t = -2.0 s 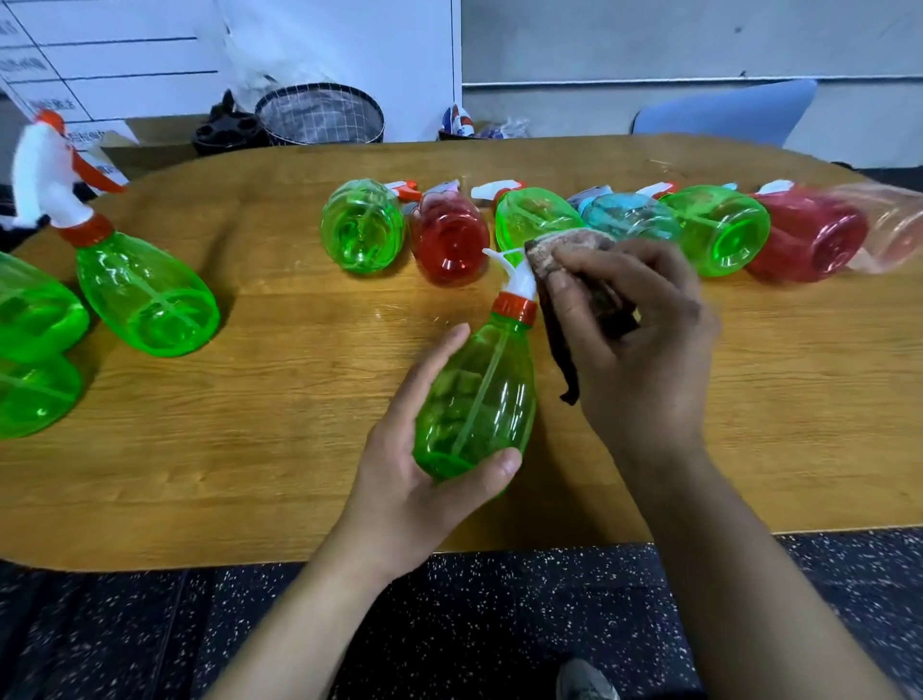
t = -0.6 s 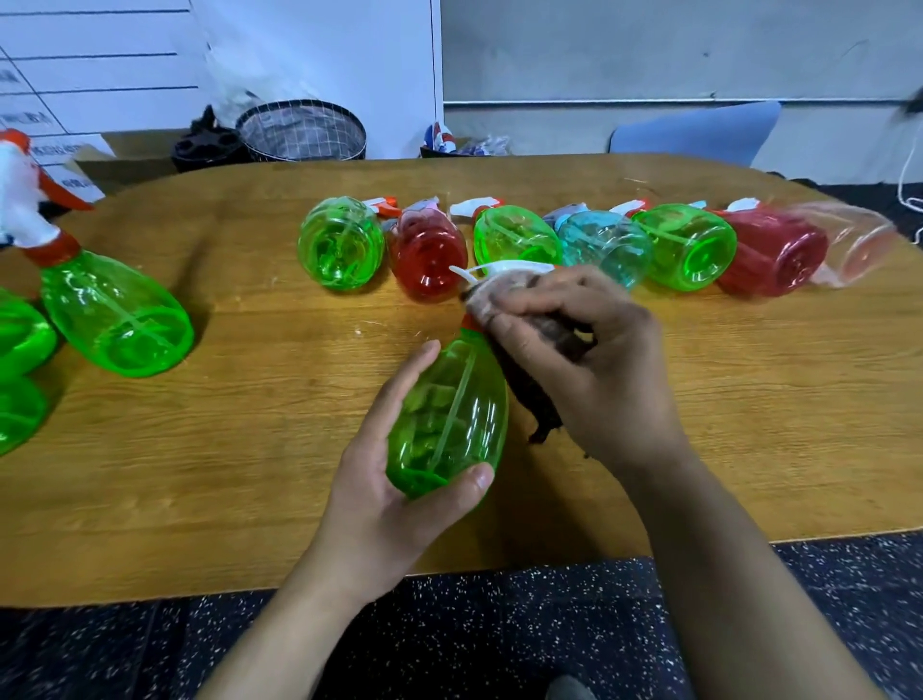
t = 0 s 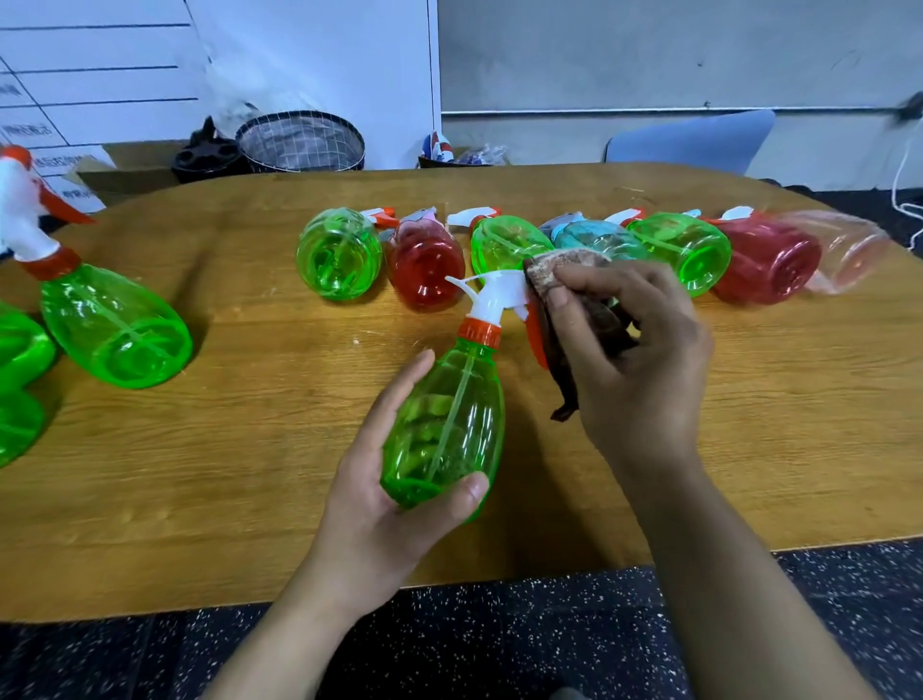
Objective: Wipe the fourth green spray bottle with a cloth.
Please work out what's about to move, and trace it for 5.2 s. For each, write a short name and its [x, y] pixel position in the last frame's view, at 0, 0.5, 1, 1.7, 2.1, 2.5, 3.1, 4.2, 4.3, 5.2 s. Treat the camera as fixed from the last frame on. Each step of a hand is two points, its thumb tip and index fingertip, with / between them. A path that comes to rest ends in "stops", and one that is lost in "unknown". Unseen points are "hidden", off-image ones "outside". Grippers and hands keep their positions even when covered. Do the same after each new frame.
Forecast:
green spray bottle: [451, 404] [435, 398] [442, 398] [449, 406] [375, 362] [380, 380] [347, 361] [342, 366] [321, 323] [349, 345]
brown checked cloth: [570, 318] [551, 327] [573, 330] [563, 334] [450, 383] [476, 374] [407, 356] [375, 325] [348, 353] [411, 324]
left hand: [481, 485]/[435, 358] [476, 477]/[414, 354] [479, 485]/[427, 357] [493, 489]/[439, 362] [418, 418]/[358, 310] [451, 485]/[344, 287] [416, 428]/[310, 285] [400, 393]/[322, 264] [335, 387]/[288, 250] [412, 401]/[316, 258]
right hand: [565, 294]/[567, 277] [540, 307]/[540, 294] [575, 282]/[578, 275] [569, 286]/[568, 283] [438, 346]/[433, 342] [451, 303]/[414, 304] [403, 316]/[386, 292] [370, 326]/[360, 296] [341, 363]/[328, 338] [404, 330]/[394, 309]

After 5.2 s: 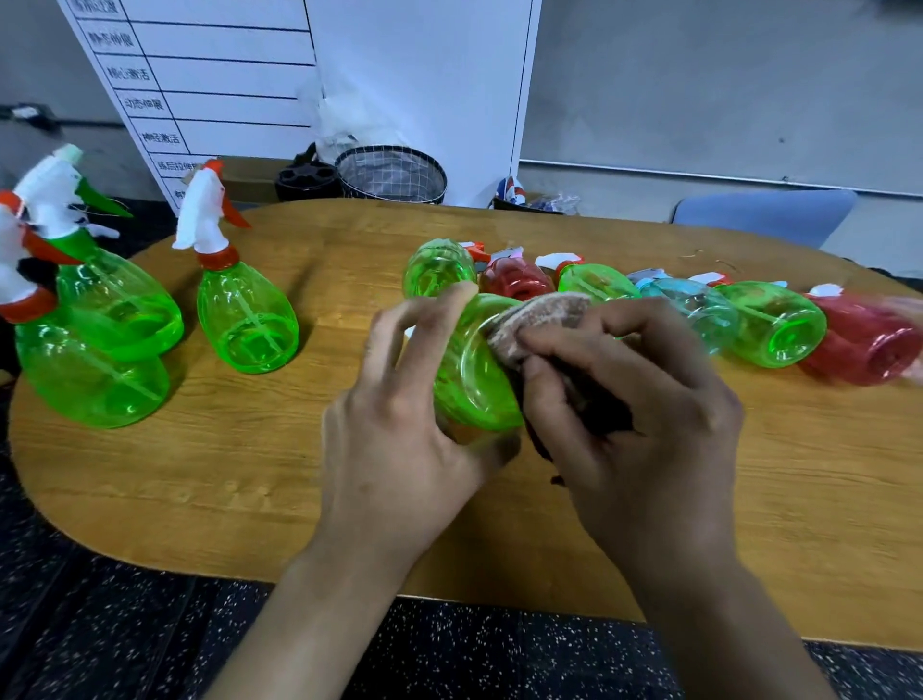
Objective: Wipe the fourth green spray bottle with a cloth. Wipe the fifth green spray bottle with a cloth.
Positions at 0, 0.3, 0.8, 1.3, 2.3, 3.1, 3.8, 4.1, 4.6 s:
green spray bottle: [476, 364] [484, 351] [440, 315] [303, 364] [241, 334] stops
brown checked cloth: [551, 354] [565, 375] [520, 412] [369, 419] [365, 409] [519, 378] [516, 429] [596, 474] [570, 454]
green spray bottle: [440, 270] [440, 270] [440, 270] [440, 270] [440, 270] [445, 277] [476, 336] [559, 399] [522, 409]
left hand: [527, 424]/[466, 284] [516, 413]/[460, 276] [448, 378]/[450, 311] [342, 438]/[262, 322] [280, 357]/[177, 285] [468, 317]/[418, 235] [511, 432]/[438, 362] [587, 492]/[515, 358] [513, 425]/[475, 356]
right hand: [543, 358]/[537, 338] [575, 352]/[574, 328] [520, 350]/[505, 344] [371, 369]/[361, 369] [367, 355]/[361, 351] [527, 333]/[519, 327] [530, 354]/[505, 344] [619, 410]/[580, 381] [574, 405]/[553, 375]

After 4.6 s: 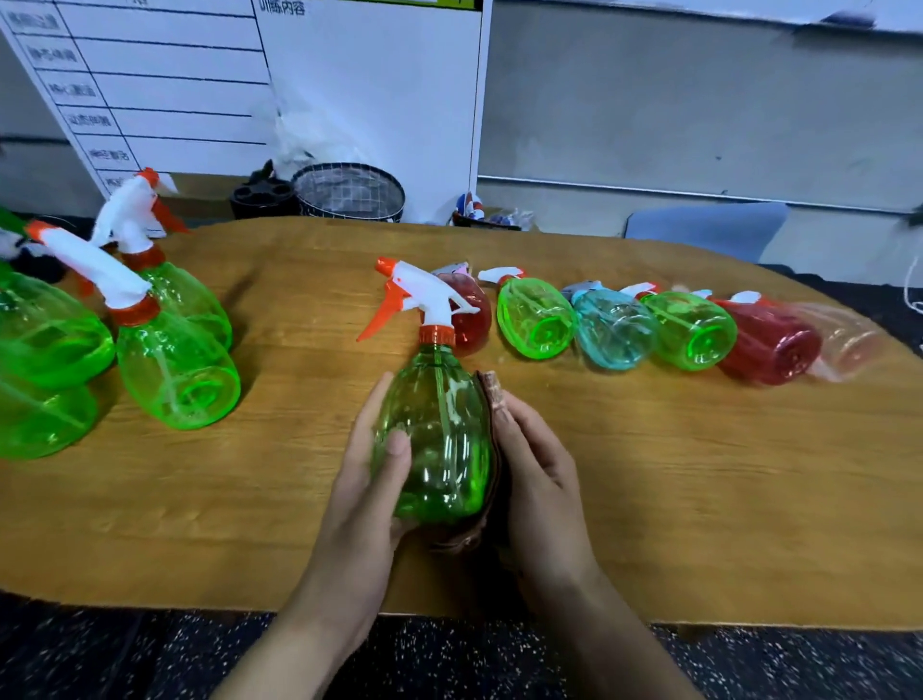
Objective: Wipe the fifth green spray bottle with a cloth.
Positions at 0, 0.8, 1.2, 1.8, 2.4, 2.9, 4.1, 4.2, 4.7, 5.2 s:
brown checked cloth: [493, 462] [434, 474] [471, 418] [464, 449] [418, 497] [430, 483] [465, 410] [454, 425] [498, 406] [468, 446]
green spray bottle: [436, 421] [421, 430] [430, 458] [428, 437] [415, 424] [419, 425] [424, 446] [414, 444] [440, 454] [418, 435]
left hand: [425, 437]/[398, 372] [351, 435]/[406, 380] [386, 440]/[427, 384] [362, 434]/[421, 385] [333, 432]/[400, 380] [342, 427]/[409, 385] [406, 441]/[412, 382] [399, 437]/[407, 377] [427, 450]/[430, 385] [405, 430]/[411, 372]
right hand: [497, 415]/[476, 387] [426, 517]/[400, 478] [482, 408]/[469, 368] [461, 466]/[439, 432] [404, 527]/[386, 494] [411, 522]/[395, 476] [464, 411]/[454, 363] [443, 449]/[431, 398] [507, 398]/[489, 359] [464, 467]/[445, 429]

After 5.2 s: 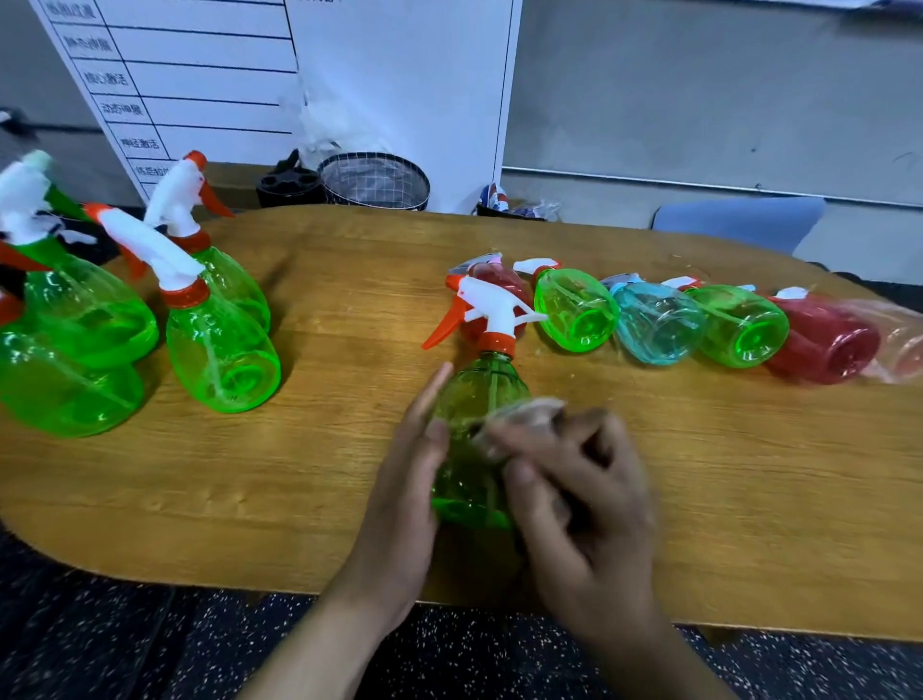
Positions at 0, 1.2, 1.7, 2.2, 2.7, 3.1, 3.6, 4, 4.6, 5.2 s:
brown checked cloth: [525, 437] [467, 495] [536, 455] [535, 398] [505, 452] [495, 449] [539, 424] [515, 444] [483, 463] [542, 466]
green spray bottle: [476, 424] [470, 416] [477, 419] [492, 441] [476, 419] [479, 416] [490, 447] [471, 419] [466, 406] [483, 423]
left hand: [460, 419]/[461, 360] [439, 415]/[456, 366] [455, 429]/[450, 362] [458, 425]/[468, 366] [450, 423]/[465, 364] [444, 413]/[460, 360] [460, 425]/[474, 373] [437, 413]/[450, 365] [421, 406]/[447, 369] [452, 421]/[455, 362]
right hand: [522, 458]/[502, 419] [453, 523]/[432, 487] [550, 419]/[528, 388] [558, 389]/[551, 344] [508, 482]/[490, 439] [490, 473]/[475, 426] [535, 422]/[524, 383] [510, 459]/[500, 420] [486, 480]/[471, 448] [561, 424]/[547, 397]

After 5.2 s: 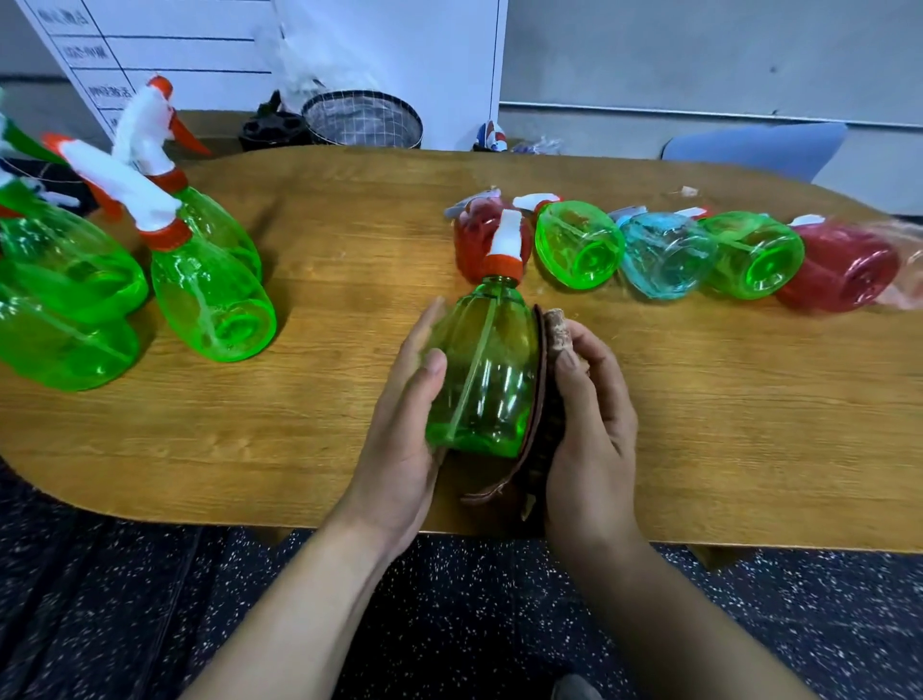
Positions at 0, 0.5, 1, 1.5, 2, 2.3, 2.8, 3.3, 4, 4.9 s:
brown checked cloth: [545, 397] [542, 350] [478, 407] [478, 397] [531, 347] [465, 430] [493, 384] [545, 405] [527, 371] [547, 355]
green spray bottle: [483, 357] [489, 371] [471, 354] [470, 355] [482, 381] [473, 360] [473, 362] [469, 359] [474, 365] [488, 381]
left hand: [451, 353]/[452, 296] [452, 354]/[464, 302] [440, 345]/[456, 301] [437, 344]/[450, 296] [452, 347]/[470, 301] [436, 345]/[459, 296] [434, 345]/[458, 299] [469, 364]/[444, 297] [445, 352]/[458, 304] [468, 359]/[474, 307]
right hand: [564, 354]/[549, 328] [560, 323]/[545, 287] [481, 435]/[457, 401] [464, 431]/[449, 384] [533, 353]/[519, 309] [454, 457]/[435, 421] [484, 413]/[466, 369] [559, 358]/[546, 325] [533, 370]/[530, 334] [558, 343]/[539, 307]

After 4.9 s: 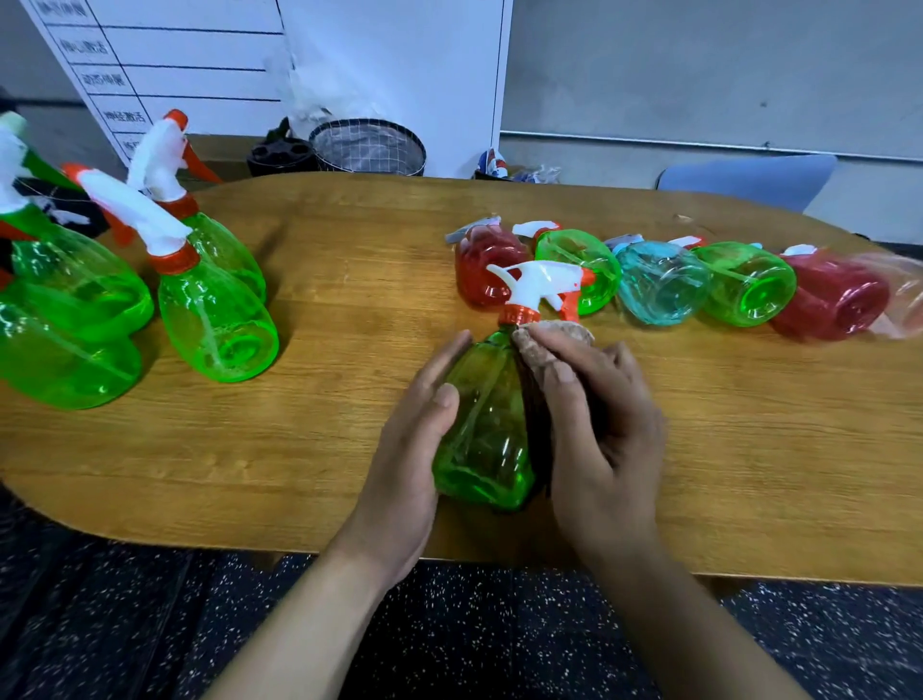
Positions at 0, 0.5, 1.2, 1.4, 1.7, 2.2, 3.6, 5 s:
brown checked cloth: [545, 382] [512, 399] [536, 373] [483, 399] [506, 402] [534, 397] [529, 367] [480, 416]
green spray bottle: [486, 407] [470, 395] [475, 402] [462, 382] [458, 382] [476, 375] [479, 395] [478, 374]
left hand: [467, 385]/[474, 333] [451, 375]/[461, 328] [447, 379]/[463, 331] [432, 374]/[455, 328] [464, 375]/[442, 329] [462, 374]/[445, 319] [461, 371]/[464, 321] [443, 361]/[459, 323]
right hand: [556, 370]/[537, 335] [513, 418]/[495, 380] [543, 367]/[527, 332] [473, 431]/[453, 393] [502, 417]/[485, 389] [539, 375]/[537, 345] [529, 366]/[518, 319] [470, 443]/[456, 401]

